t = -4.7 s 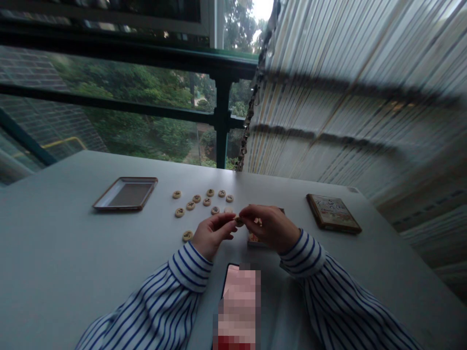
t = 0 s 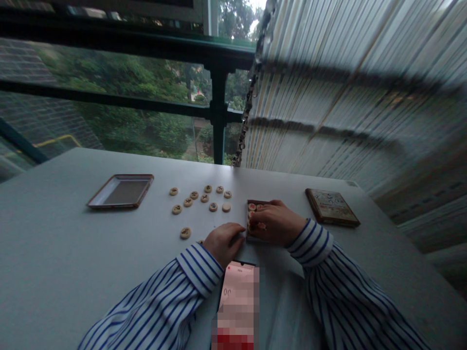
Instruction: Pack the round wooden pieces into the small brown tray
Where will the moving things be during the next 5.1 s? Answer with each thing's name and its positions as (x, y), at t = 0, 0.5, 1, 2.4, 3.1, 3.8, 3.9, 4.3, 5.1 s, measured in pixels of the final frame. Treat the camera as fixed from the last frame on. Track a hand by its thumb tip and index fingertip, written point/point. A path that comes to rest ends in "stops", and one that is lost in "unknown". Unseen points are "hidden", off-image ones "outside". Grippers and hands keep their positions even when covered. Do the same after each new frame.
left hand: (242, 237)/(247, 231) (242, 237)/(246, 231) (242, 238)/(246, 232) (216, 210)/(216, 203) (227, 206)/(228, 200) (228, 211)/(231, 210) (229, 210)/(231, 210) (231, 208)/(233, 206) (233, 213)/(233, 206)
right hand: (254, 231)/(255, 230) (255, 233)/(254, 233) (255, 232)/(253, 233) (259, 201)/(255, 198) (256, 203)/(251, 200) (251, 212)/(245, 204) (252, 212)/(245, 204) (252, 210)/(246, 202) (254, 208)/(249, 201)

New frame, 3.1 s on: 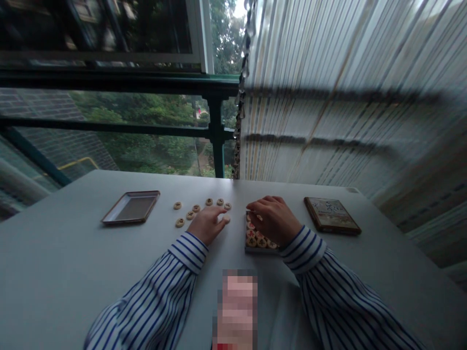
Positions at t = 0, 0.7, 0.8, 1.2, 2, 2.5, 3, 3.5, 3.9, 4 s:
round wooden chess piece: (226, 219) (227, 220) (227, 221) (229, 219) (229, 221) (230, 223) (235, 228) (236, 230) stops
left hand: (226, 218)/(227, 212) (228, 222)/(230, 222) (228, 222)/(231, 222) (230, 219)/(233, 217) (230, 224)/(231, 218) (229, 223)/(231, 220) (233, 225)/(236, 225) (234, 226)/(237, 227) (236, 229)/(238, 229) (237, 229)/(238, 229)
right hand: (251, 214)/(247, 211) (248, 223)/(242, 215) (249, 223)/(242, 215) (249, 221)/(243, 213) (250, 219)/(245, 213) (250, 219)/(245, 213) (245, 225)/(240, 222) (241, 229)/(238, 228) stops

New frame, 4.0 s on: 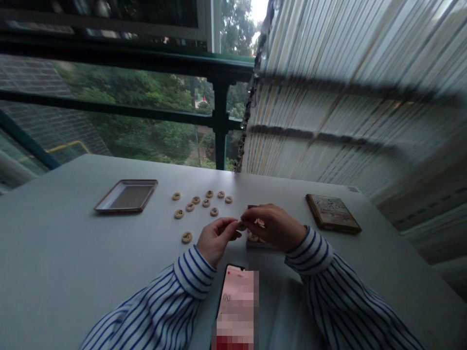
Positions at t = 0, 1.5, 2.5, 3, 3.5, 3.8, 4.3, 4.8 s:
round wooden chess piece: (241, 226) (239, 224) (239, 223) (241, 224) (246, 220) (251, 220) (252, 224) (252, 224)
left hand: (241, 223)/(240, 223) (244, 229)/(238, 224) (237, 221)/(237, 218) (239, 223)/(238, 220) (242, 230)/(242, 224) (244, 237)/(248, 232) (244, 243)/(250, 236) (244, 243)/(250, 236)
right hand: (246, 224)/(242, 223) (245, 227)/(239, 225) (243, 229)/(239, 222) (243, 232)/(239, 225) (249, 225)/(247, 219) (255, 224)/(253, 219) (254, 226)/(256, 221) (254, 227)/(255, 224)

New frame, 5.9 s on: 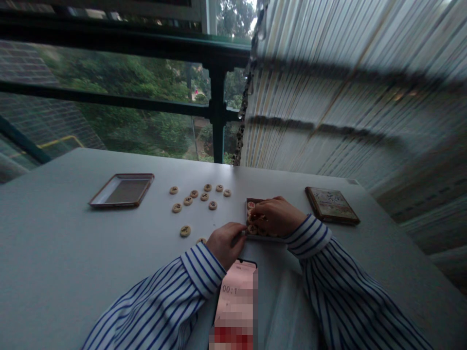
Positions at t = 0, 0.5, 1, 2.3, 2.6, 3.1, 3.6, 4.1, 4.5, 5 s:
round wooden chess piece: (185, 231) (185, 231) (185, 231) (185, 231) (185, 231) (186, 229) (186, 225) (186, 222) (188, 222) (200, 228)
left hand: (243, 237)/(249, 230) (243, 237)/(249, 229) (237, 225)/(241, 218) (187, 228)/(191, 217) (187, 231)/(192, 219) (187, 233)/(191, 221) (187, 228)/(192, 214) (188, 225)/(190, 210) (190, 226)/(190, 209) (201, 231)/(201, 215)
right hand: (258, 220)/(254, 219) (257, 221)/(253, 221) (257, 205)/(255, 204) (223, 217)/(220, 214) (202, 229)/(202, 224) (201, 231)/(199, 226) (204, 227)/(200, 222) (205, 225)/(201, 220) (207, 224)/(203, 220) (226, 217)/(221, 212)

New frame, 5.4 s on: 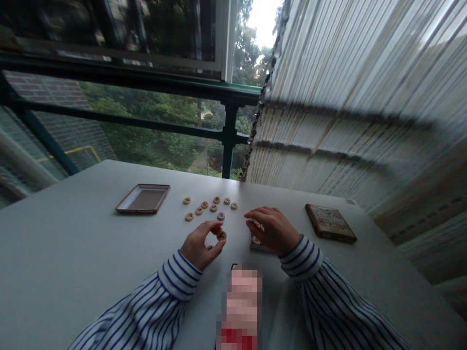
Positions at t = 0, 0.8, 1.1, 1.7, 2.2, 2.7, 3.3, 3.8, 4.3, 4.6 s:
round wooden chess piece: (221, 235) (251, 226) (255, 223) (256, 226) (255, 225) (255, 224) (254, 225) (255, 227) (256, 226) (264, 225)
left hand: (221, 239)/(222, 224) (249, 230)/(251, 216) (252, 228)/(252, 216) (255, 233)/(257, 224) (255, 233)/(252, 223) (255, 230)/(253, 224) (254, 227)/(251, 224) (254, 227)/(251, 223) (253, 228)/(251, 223) (252, 232)/(252, 226)
right hand: (249, 223)/(244, 219) (265, 222)/(262, 222) (265, 221)/(262, 220) (258, 226)/(255, 224) (259, 226)/(255, 224) (258, 227)/(253, 223) (258, 231)/(251, 223) (255, 233)/(252, 224) (257, 232)/(255, 225) (264, 228)/(261, 223)

